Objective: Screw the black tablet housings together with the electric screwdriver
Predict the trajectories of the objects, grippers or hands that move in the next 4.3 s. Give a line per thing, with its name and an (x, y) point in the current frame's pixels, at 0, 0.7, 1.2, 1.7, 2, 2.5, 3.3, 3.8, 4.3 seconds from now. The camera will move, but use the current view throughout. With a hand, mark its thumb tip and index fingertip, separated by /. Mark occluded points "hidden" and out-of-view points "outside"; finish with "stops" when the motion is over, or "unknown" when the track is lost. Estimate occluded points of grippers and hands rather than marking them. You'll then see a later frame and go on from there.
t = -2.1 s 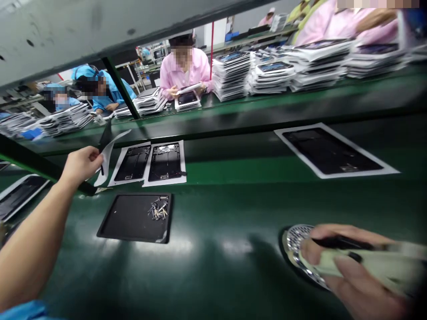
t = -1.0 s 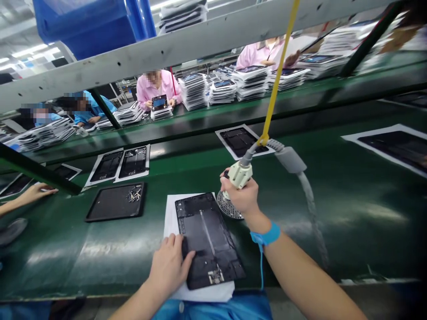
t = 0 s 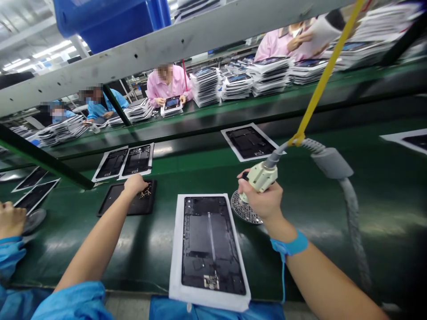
electric screwdriver: (260, 177) (259, 181) (263, 184) (260, 183) (259, 183) (193, 179) (207, 177) (257, 175) (253, 172)
black tablet housing on white sheet: (211, 244) (211, 241) (211, 240) (211, 242) (211, 242) (210, 246) (213, 244) (211, 240) (210, 218)
left hand: (147, 185)/(143, 186) (184, 199)/(188, 201) (185, 205)/(189, 199) (182, 199)/(187, 198) (181, 198)/(187, 198) (181, 197)/(187, 197) (185, 196)/(189, 194) (204, 191)/(201, 195) (200, 179)/(199, 182)
right hand: (239, 181)/(242, 177) (237, 184)/(241, 179) (238, 184)/(243, 180) (236, 184)/(242, 179) (238, 183)/(243, 179) (178, 184)/(182, 179) (190, 181)/(194, 176) (235, 176)/(240, 171) (232, 175)/(237, 171)

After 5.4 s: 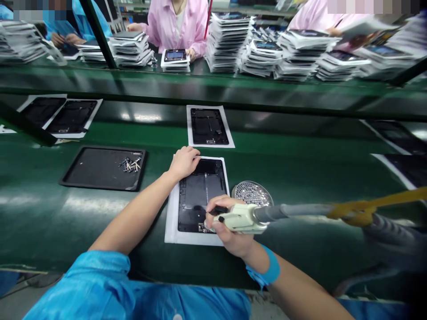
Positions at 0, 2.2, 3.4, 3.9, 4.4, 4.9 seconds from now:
electric screwdriver: (240, 219) hidden (285, 161) stops
black tablet housing on white sheet: (202, 194) (124, 112) (124, 112) (114, 111) (91, 104) (91, 104)
black tablet housing on white sheet: (73, 116) (57, 108) (218, 246) (213, 225) (209, 211) (223, 248)
left hand: (198, 158)/(198, 157) (68, 127)/(63, 127) unknown

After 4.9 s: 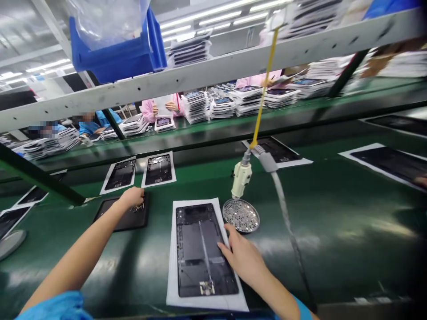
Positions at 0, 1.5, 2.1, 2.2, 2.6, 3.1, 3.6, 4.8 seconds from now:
electric screwdriver: (241, 179) (239, 182) (243, 186) (239, 185) (238, 184) (238, 185) (179, 189) (244, 192)
black tablet housing on white sheet: (204, 249) (195, 246) (198, 230) (196, 230) (196, 229) (192, 229) (182, 236) (190, 250)
left hand: (139, 198)/(140, 199) (183, 218)/(185, 216) (179, 211)/(183, 209) (179, 210)/(184, 209) (180, 210)/(184, 210) (180, 209)/(184, 210) (180, 209)/(184, 210) (200, 206)/(199, 208)
right hand: (225, 241)/(223, 230) (227, 185)/(229, 179) (230, 188)/(234, 185) (228, 188)/(232, 184) (227, 187)/(231, 184) (228, 187)/(231, 184) (174, 195)/(177, 190) (232, 190)/(235, 190)

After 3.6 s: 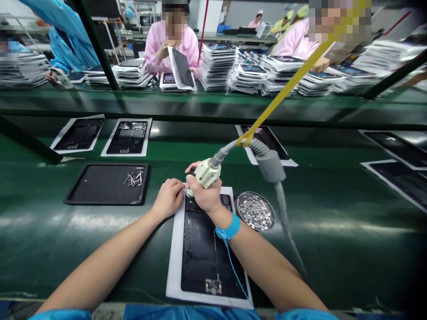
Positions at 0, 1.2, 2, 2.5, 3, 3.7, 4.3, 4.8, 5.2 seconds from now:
electric screwdriver: (207, 173) (295, 192) (287, 189) (263, 221) (278, 221) (301, 220) (299, 205) (304, 199) (303, 195)
black tablet housing on white sheet: (210, 244) (214, 262) (216, 201) (208, 202) (207, 202) (223, 214) (177, 130) stops
black tablet housing on white sheet: (127, 137) (127, 137) (127, 137) (127, 137) (127, 137) (127, 137) (127, 137) (85, 129) (88, 121)
left hand: (182, 190)/(186, 191) (206, 189)/(203, 191) (201, 163)/(200, 166) (202, 164)/(200, 165) (202, 164)/(201, 163) (176, 193)/(175, 195) (145, 136)/(145, 140) (96, 153)/(90, 149) (86, 134)/(85, 134)
right hand: (187, 176)/(190, 170) (268, 185)/(267, 184) (258, 183)/(262, 179) (240, 222)/(237, 206) unknown

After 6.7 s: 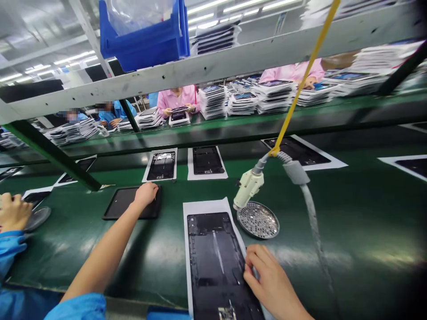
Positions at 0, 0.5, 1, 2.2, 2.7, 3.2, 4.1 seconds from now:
electric screwdriver: (248, 188) (248, 188) (248, 188) (248, 188) (248, 188) (282, 176) (252, 187)
black tablet housing on white sheet: (219, 267) (223, 266) (223, 265) (222, 259) (228, 252) (236, 245) (220, 237)
left hand: (156, 188)/(156, 193) (156, 187)/(155, 188) (182, 205)/(184, 207) (190, 217)/(190, 222) unknown
right hand: (250, 263)/(250, 272) (247, 264)/(247, 275) (249, 260)/(249, 271) (249, 255)/(252, 267) (236, 190)/(263, 175) (242, 179)/(246, 176) (241, 195)/(245, 190)

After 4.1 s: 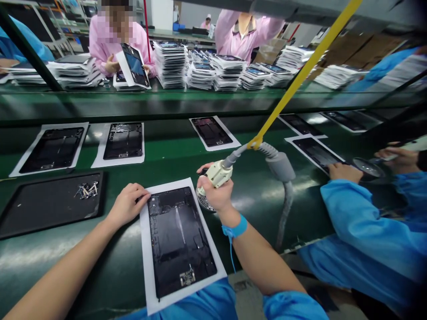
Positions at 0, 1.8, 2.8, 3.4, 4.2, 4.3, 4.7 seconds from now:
electric screwdriver: (218, 175) (145, 180) (225, 169) (224, 170) (182, 219) stops
black tablet housing on white sheet: (179, 240) (181, 242) (171, 205) (171, 204) (173, 203) (174, 203) (170, 203)
left hand: (149, 195)/(150, 197) (149, 196)/(151, 199) (162, 167)/(160, 170) (162, 167)/(160, 171) (164, 169)/(163, 171) (164, 169)/(162, 171) (154, 170)/(151, 166)
right hand: (199, 177)/(202, 172) (135, 186)/(140, 178) (207, 170)/(212, 165) (207, 170)/(212, 166) (174, 227)/(175, 210) stops

